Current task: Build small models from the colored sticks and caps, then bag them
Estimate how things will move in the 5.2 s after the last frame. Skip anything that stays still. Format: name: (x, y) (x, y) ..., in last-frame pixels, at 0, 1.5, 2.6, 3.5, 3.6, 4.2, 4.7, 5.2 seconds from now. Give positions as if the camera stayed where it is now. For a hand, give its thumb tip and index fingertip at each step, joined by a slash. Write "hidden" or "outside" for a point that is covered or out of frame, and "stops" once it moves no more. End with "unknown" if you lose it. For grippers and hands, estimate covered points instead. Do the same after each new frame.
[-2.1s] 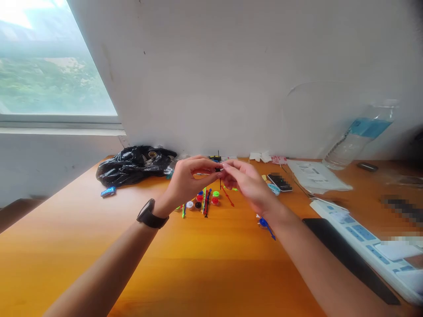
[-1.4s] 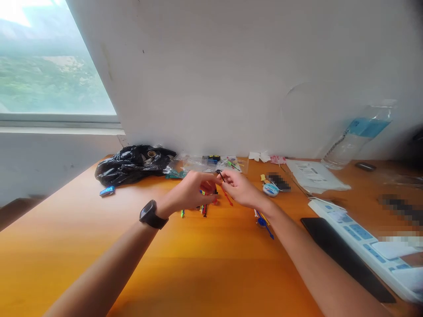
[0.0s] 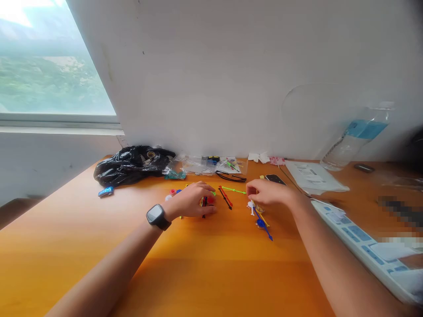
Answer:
white plastic stick: (252, 208) (221, 185) hidden (229, 193) (229, 193) hidden hidden hidden
white round cap: (251, 204) (219, 183) hidden (218, 191) stops
yellow plastic stick: (260, 216) (260, 216) hidden (259, 213) (259, 210) (229, 174) (225, 178) (227, 179)
yellow round cap: hidden hidden hidden (260, 209) (260, 207) (227, 175) (223, 175) (225, 180)
left hand: (216, 210)/(214, 205) (222, 186)/(224, 184) (223, 197)/(226, 202) (219, 191)/(220, 190) (218, 190)/(220, 188) (225, 179)/(231, 174) (226, 174)/(228, 171) (228, 181)/(230, 179)
right hand: (251, 199)/(251, 198) (220, 182)/(218, 179) (227, 192)/(227, 187) (252, 206)/(257, 200) (257, 212)/(260, 205) (232, 177)/(229, 173) (225, 172)/(224, 171) (224, 179)/(227, 178)

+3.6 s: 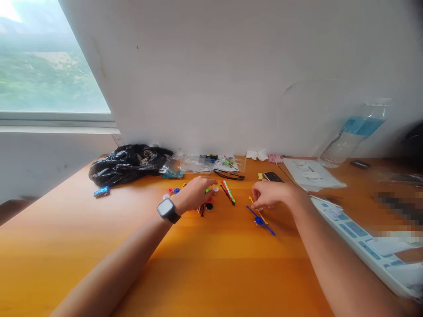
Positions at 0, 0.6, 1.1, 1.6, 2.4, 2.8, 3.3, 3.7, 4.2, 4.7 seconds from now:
yellow plastic stick: (257, 209) (226, 173) (222, 177) (225, 178) (232, 191) (235, 197) (235, 197) (235, 197) (235, 197) (232, 204)
yellow round cap: (258, 206) (224, 174) (220, 174) (223, 179) (219, 193) (217, 200) stops
blue plastic stick: (261, 221) (261, 221) (261, 221) (261, 221) (261, 221) (261, 221) (244, 196) (225, 176) (232, 182) (229, 201)
blue round cap: (258, 221) (258, 221) (258, 221) (258, 221) (258, 221) (258, 221) (241, 194) (222, 176) (224, 202) (219, 211)
left hand: (216, 190)/(218, 187) (223, 178)/(228, 173) (224, 173)/(225, 170) (226, 180)/(227, 178) (219, 202)/(220, 204) (221, 201)/(221, 200) (223, 188)/(223, 185) (226, 181)/(227, 178) (232, 207)/(233, 206) (218, 213)/(218, 217)
right hand: (255, 210)/(258, 204) (230, 175)/(226, 172) (222, 171)/(221, 170) (222, 178)/(225, 177) (221, 191)/(214, 192) (243, 201)/(247, 197) (237, 195)/(239, 192) (221, 174)/(222, 171) (228, 189)/(228, 187) (225, 192)/(226, 187)

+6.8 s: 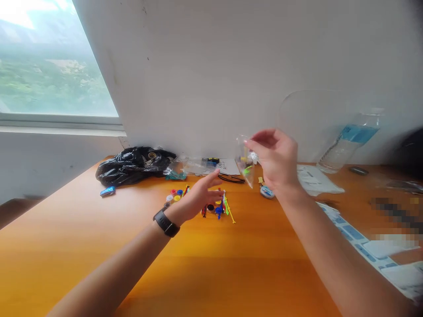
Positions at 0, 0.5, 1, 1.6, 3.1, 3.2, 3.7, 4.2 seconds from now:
small clear plastic bag: (245, 162) (243, 192) (242, 207) (239, 215) (257, 167) (237, 151) (183, 164) hidden
left hand: (218, 169)/(224, 174) (243, 188)/(230, 189) (249, 186)/(242, 186) (228, 203)/(222, 210) (254, 140)/(260, 139) (237, 129)/(243, 125) (188, 157)/(185, 154) (229, 222)/(237, 205)
right hand: (244, 141)/(253, 138) (256, 195)/(257, 189) (255, 200)/(253, 193) (259, 207)/(249, 201) (259, 203)/(252, 193) (260, 201)/(253, 193) (250, 201)/(242, 195) (242, 201)/(234, 189)

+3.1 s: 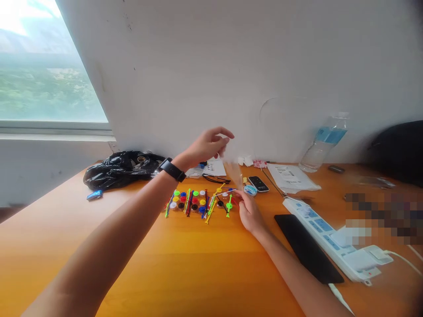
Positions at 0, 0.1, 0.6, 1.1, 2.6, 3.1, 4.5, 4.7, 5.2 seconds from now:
small clear plastic bag: (230, 166) (214, 152) (169, 166) hidden hidden hidden hidden hidden hidden
yellow plastic stick: (220, 188) (220, 188) (220, 188) (220, 193) (220, 172) (223, 193) stops
yellow round cap: (219, 191) (219, 191) (219, 191) hidden (218, 174) (214, 188) (213, 193) stops
white plastic stick: hidden (225, 195) (225, 195) (225, 195) (225, 195) hidden (223, 167) (219, 165) (217, 175)
white round cap: (225, 195) (225, 195) (225, 195) (225, 195) (225, 195) hidden (222, 170) (215, 167) (212, 175)
left hand: (226, 141)/(232, 140) (212, 132)/(218, 128) (174, 159)/(172, 157) (209, 219)/(218, 202) (219, 178)/(221, 173) (221, 191)/(218, 189) (220, 174)/(222, 167) (222, 173)/(225, 165) (217, 183)/(218, 180)
right hand: (241, 201)/(234, 192) (241, 198)/(235, 192) (229, 198)/(223, 193) (225, 200)/(218, 189) (219, 176)/(220, 175) (216, 192)/(221, 190) (225, 170)/(226, 171) (218, 168)/(221, 169) (218, 180)/(219, 179)

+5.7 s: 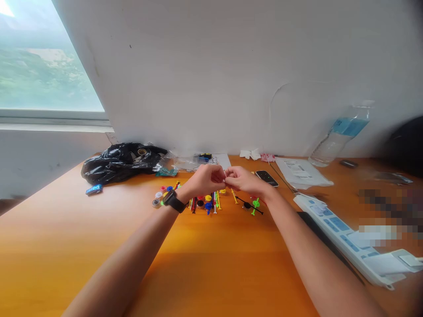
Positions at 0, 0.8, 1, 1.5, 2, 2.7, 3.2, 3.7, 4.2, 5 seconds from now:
white plastic stick: (227, 180) (237, 193) (237, 193) (237, 193) (237, 193) (237, 193) (237, 193) (237, 193) (237, 193) hidden
white round cap: (223, 180) (222, 198) (222, 198) (222, 198) (222, 198) (222, 198) (222, 198) hidden hidden hidden
black plastic stick: (250, 205) (250, 205) (250, 205) (250, 205) (250, 205) (240, 191) (228, 172) (233, 188) (235, 197) (235, 197)
black round cap: (247, 205) (247, 205) (247, 205) (247, 205) (247, 205) (239, 190) (227, 172) (227, 200) (224, 200) (220, 201)
green plastic stick: (255, 206) (255, 206) (255, 206) (255, 206) (255, 206) (255, 206) (255, 206) (255, 206) (260, 204) (237, 175)
green round cap: (256, 203) (256, 203) (256, 203) (256, 203) (256, 203) (256, 203) (256, 203) (256, 203) (256, 204) (233, 178)
black phone: (267, 179) (265, 178) (265, 178) (270, 177) hidden hidden (283, 188) stops
light blue correction tape: (258, 186) (258, 186) (258, 186) (266, 188) (277, 199) stops
left hand: (222, 186)/(224, 184) (223, 202)/(229, 199) (222, 202)/(225, 200) (224, 201)/(225, 200) (224, 204)/(221, 197) (224, 199)/(224, 193) (229, 177)/(230, 165) (225, 205)/(229, 203) (224, 204)/(227, 197) (233, 186)/(235, 177)
right hand: (224, 182)/(228, 181) (256, 176)/(253, 174) (254, 181)/(252, 178) (263, 185)/(259, 180) (256, 190)/(259, 190) (237, 186)/(239, 185) (229, 173)/(226, 170) (234, 189)/(234, 188) (261, 208)/(258, 203) (235, 180)/(239, 177)

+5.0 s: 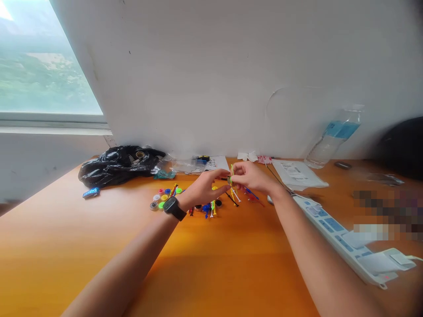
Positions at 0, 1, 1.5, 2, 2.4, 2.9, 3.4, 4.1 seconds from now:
green plastic stick: (232, 177) (235, 196) stops
green round cap: (230, 180) (224, 187) (223, 191) stops
blue plastic stick: (251, 193) (247, 189) (246, 188) (233, 171) (227, 175) (233, 190) (236, 195) (236, 195)
blue round cap: (247, 191) hidden hidden (232, 171) (227, 174) (226, 187) (225, 198) (225, 198)
red plastic stick: (255, 199) (255, 199) (255, 199) (255, 199) (255, 199) (253, 194) (252, 191) (227, 172)
red round cap: (251, 198) (251, 198) (251, 198) (251, 198) (251, 198) (251, 195) (251, 194) (225, 173)
left hand: (230, 188)/(232, 179) (224, 190)/(228, 187) (223, 183)/(227, 185) (231, 172)/(233, 167) (230, 180)/(232, 178) (229, 200)/(230, 199) (226, 192)/(227, 190) (232, 182)/(229, 182)
right hand: (232, 181)/(236, 179) (231, 195)/(230, 188) (247, 190)/(249, 189) (234, 170)/(235, 169) (228, 177)/(228, 176) (229, 189)/(231, 187) (253, 200)/(254, 194) (228, 177)/(230, 179)

